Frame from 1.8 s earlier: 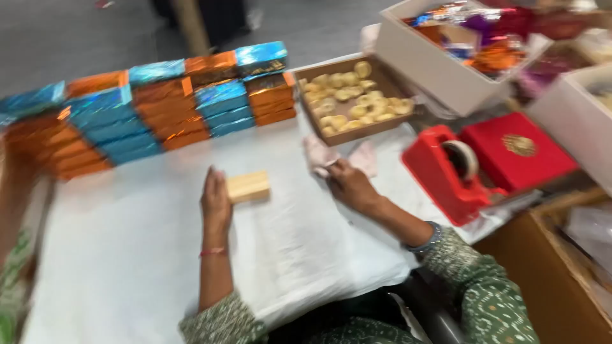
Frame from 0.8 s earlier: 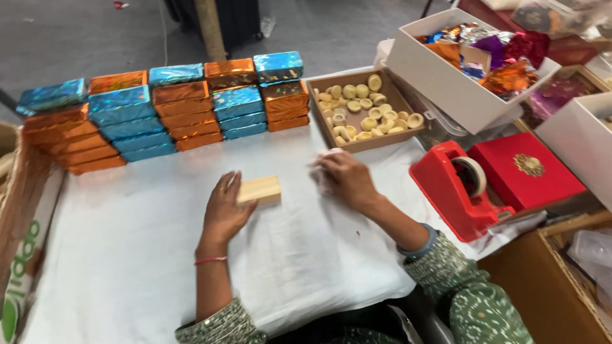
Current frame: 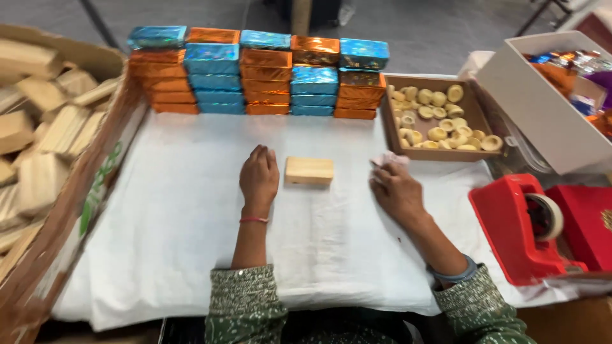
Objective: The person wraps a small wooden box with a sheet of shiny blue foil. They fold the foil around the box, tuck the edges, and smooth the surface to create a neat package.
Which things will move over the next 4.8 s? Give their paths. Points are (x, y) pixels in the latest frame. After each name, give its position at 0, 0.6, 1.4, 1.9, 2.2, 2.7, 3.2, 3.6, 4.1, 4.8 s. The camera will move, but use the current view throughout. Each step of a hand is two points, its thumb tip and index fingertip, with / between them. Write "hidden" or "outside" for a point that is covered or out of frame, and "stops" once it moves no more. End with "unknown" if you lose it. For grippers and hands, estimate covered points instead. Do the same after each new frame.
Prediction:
small wooden block: (309, 171) (292, 173) (279, 169) (274, 172) (272, 172) (266, 180) (303, 156) (301, 153) (293, 149) (293, 149)
blue and silver foil sheet: hidden outside outside outside outside (56, 266) (252, 194) (262, 201) (257, 209) (270, 178)
pale pink cloth: (391, 162) (381, 183) stops
left hand: (274, 154)/(265, 147) (253, 204)/(244, 188) outside outside outside (58, 281)/(72, 273) (214, 140)/(220, 148) (230, 147)/(239, 152) (236, 151)/(243, 156) (225, 159)/(227, 164)
right hand: (371, 183)/(371, 173) (292, 187)/(290, 148) (281, 180)/(287, 149) (278, 180)/(285, 150) (276, 180)/(284, 150) (275, 187)/(274, 154) (310, 166)/(309, 139) (310, 155)/(310, 132) (284, 188)/(282, 185) (316, 154)/(316, 150)

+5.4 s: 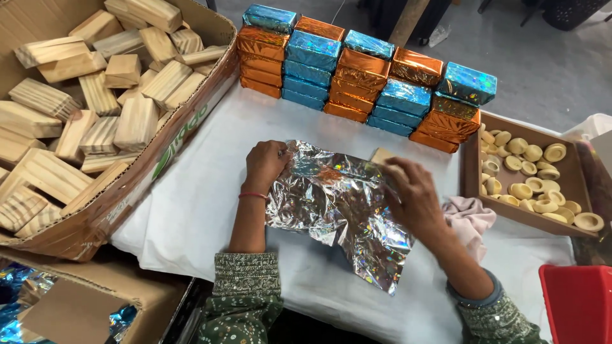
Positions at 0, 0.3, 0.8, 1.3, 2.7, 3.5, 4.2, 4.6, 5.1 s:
blue and silver foil sheet: (337, 205) (328, 213) (330, 215) (327, 212) (336, 212) (337, 212) (336, 213) (335, 213) (323, 210)
left hand: (289, 153)/(284, 148) (293, 156)/(290, 152) (339, 185)/(345, 170) (300, 182)/(300, 159) (296, 175)/(280, 149) (350, 194)/(350, 167) (349, 193)/(348, 159) (351, 194)/(347, 154) (346, 200)/(346, 151)
right hand: (381, 187)/(382, 169) (335, 216)/(332, 187) (339, 220)/(338, 189) (343, 216)/(338, 188) (341, 224)/(349, 191) (382, 193)/(391, 177) (388, 197)/(395, 179) (373, 211)/(378, 188) (357, 223)/(360, 213)

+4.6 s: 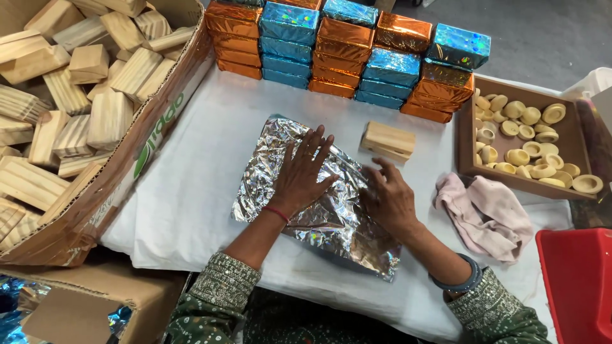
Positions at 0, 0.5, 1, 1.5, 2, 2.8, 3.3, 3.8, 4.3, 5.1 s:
blue and silver foil sheet: (323, 199) (310, 197) (311, 197) (319, 183) (299, 202) (326, 210) (334, 206) (326, 184) stops
left hand: (338, 178)/(331, 136) (334, 183)/(329, 133) (334, 183)/(327, 132) (318, 187)/(306, 158) (315, 160)/(304, 146) (371, 231)/(393, 209) (330, 197)/(324, 167) (327, 172)/(320, 143) (349, 194)/(347, 158) (352, 194)/(350, 156)
right hand: (362, 193)/(365, 168) (346, 208)/(348, 197) (350, 200)/(348, 186) (371, 173)/(367, 178) (348, 239)/(342, 234) (331, 203)/(317, 177) (343, 182)/(341, 162) (346, 196)/(350, 166) (399, 180)/(408, 165) (398, 156)/(400, 124)

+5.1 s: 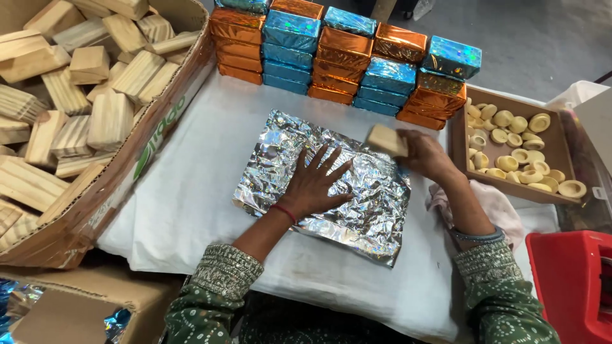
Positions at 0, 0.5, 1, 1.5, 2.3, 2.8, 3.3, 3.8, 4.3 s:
small wooden block: (387, 141) (355, 168) (358, 170) (350, 161) (350, 162) (344, 166) (330, 179) stops
left hand: (352, 197)/(349, 160) (351, 199)/(338, 174) (350, 199)/(341, 175) (352, 197)/(344, 163) (349, 199)/(344, 168) (316, 147)/(319, 134) (324, 160)/(326, 143) (320, 156)/(326, 142) (320, 155)/(326, 143)
right hand: (395, 161)/(398, 130) (361, 188)/(368, 148) (363, 184)/(371, 162) (348, 180)/(361, 160) (347, 181)/(362, 158) (342, 183)/(356, 159) (330, 200)/(332, 166) (330, 194)/(341, 159) (366, 216)/(361, 183)

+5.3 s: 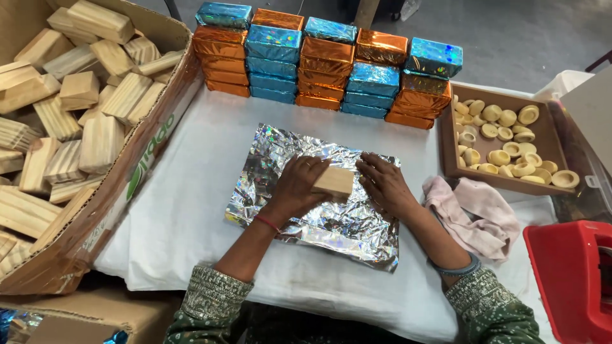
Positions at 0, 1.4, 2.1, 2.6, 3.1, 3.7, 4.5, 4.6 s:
blue and silver foil sheet: (318, 198) (306, 195) (322, 200) (320, 199) (324, 186) stops
left hand: (329, 200)/(328, 162) (282, 221)/(284, 216) (284, 234)/(283, 231) (288, 231)/(285, 226) (274, 216)/(274, 209) (260, 184)/(258, 181) (256, 187)/(252, 154) (257, 185)/(247, 153)
right hand: (362, 180)/(359, 164) (340, 233)/(338, 215) (421, 147)/(415, 150) (356, 257)/(344, 216) (376, 231)/(361, 211) (381, 214)/(383, 220) (383, 214)/(390, 220) (383, 215)/(385, 218)

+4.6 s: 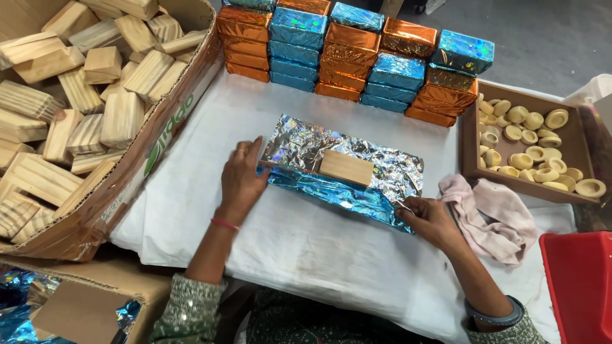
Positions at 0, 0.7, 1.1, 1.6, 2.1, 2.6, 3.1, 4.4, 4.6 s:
left hand: (273, 172)/(265, 139) (338, 225)/(343, 195) (338, 226)/(341, 196) (339, 229)/(341, 198) (338, 229)/(341, 198) (338, 227)/(336, 198) (308, 194)/(307, 170) (345, 211)/(350, 182) (344, 212)/(349, 183)
right hand: (398, 212)/(400, 215) (397, 210)/(400, 217) (409, 211)/(407, 204) (358, 181)/(360, 154) (353, 181)/(355, 148) (353, 217)/(338, 198) (351, 208)/(346, 190) (407, 225)/(408, 194) (415, 222)/(423, 199)

